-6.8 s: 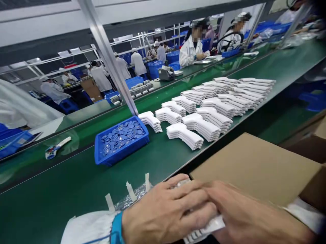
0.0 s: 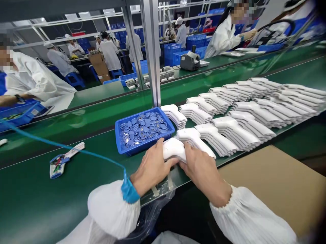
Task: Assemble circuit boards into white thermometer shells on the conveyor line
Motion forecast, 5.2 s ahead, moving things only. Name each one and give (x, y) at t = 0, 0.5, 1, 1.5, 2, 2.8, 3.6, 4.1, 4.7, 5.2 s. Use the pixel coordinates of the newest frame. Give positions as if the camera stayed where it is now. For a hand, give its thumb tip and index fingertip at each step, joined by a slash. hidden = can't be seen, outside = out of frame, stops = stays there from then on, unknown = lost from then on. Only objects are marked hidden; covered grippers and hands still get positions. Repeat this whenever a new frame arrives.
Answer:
single white thermometer shell: hidden hidden (159, 167) (165, 166) (159, 162) (129, 165) (154, 163) (162, 162) (120, 187) (110, 197)
thermometer half with circuit board: (64, 161) (64, 161) (64, 161) (64, 161) (61, 160) (103, 183) (99, 183) (110, 181) (97, 188) (112, 185)
left hand: (174, 158)/(165, 139) (146, 165)/(138, 155) unknown
right hand: (184, 158)/(185, 151) (183, 150)/(187, 146) (159, 173)/(164, 164) (175, 150)/(184, 145) (153, 174)/(159, 164) (96, 175)/(98, 177) unknown

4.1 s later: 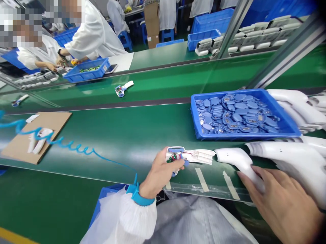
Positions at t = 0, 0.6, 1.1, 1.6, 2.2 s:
single white thermometer shell: (240, 161) (203, 171) (194, 176) (197, 175) (186, 174)
thermometer half with circuit board: (186, 158) (180, 161) (190, 163) (196, 160) (189, 166)
left hand: (184, 160)/(182, 153) (186, 157)/(189, 160) (193, 170)/(192, 162) (185, 174)/(182, 157) (188, 179)/(182, 175)
right hand: (242, 176)/(252, 169) (228, 182)/(223, 169) (195, 178)/(194, 167) (204, 179)/(193, 165) (194, 172)/(186, 163)

